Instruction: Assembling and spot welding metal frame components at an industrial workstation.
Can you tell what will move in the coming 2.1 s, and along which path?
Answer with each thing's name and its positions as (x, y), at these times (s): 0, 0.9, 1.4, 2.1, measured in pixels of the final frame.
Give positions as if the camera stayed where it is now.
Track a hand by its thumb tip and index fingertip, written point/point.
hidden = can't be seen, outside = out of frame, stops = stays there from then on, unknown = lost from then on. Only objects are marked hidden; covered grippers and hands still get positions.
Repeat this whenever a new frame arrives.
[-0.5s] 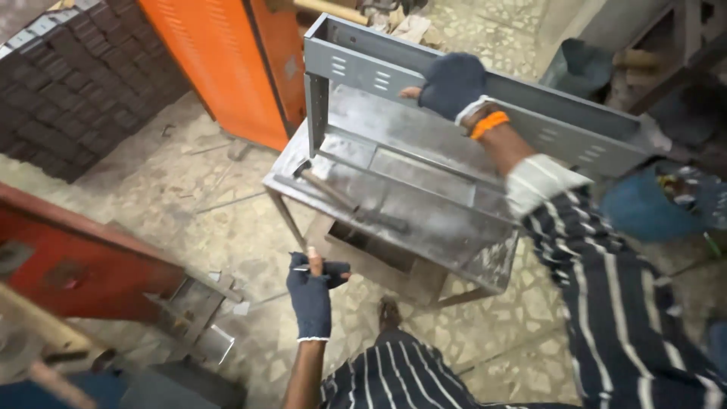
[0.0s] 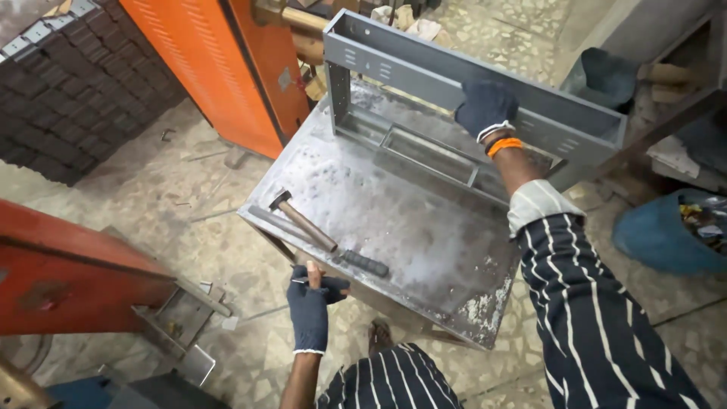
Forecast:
gray rectangular metal frame with vent slots: (460, 114) (464, 93) (477, 83) (479, 88)
left hand: (309, 264)/(323, 275) (355, 228)/(362, 242) (360, 241)/(366, 254) (362, 227)/(364, 244)
right hand: (466, 106)/(466, 94) (466, 86)/(466, 73) (462, 81)/(474, 64) (463, 82)/(480, 66)

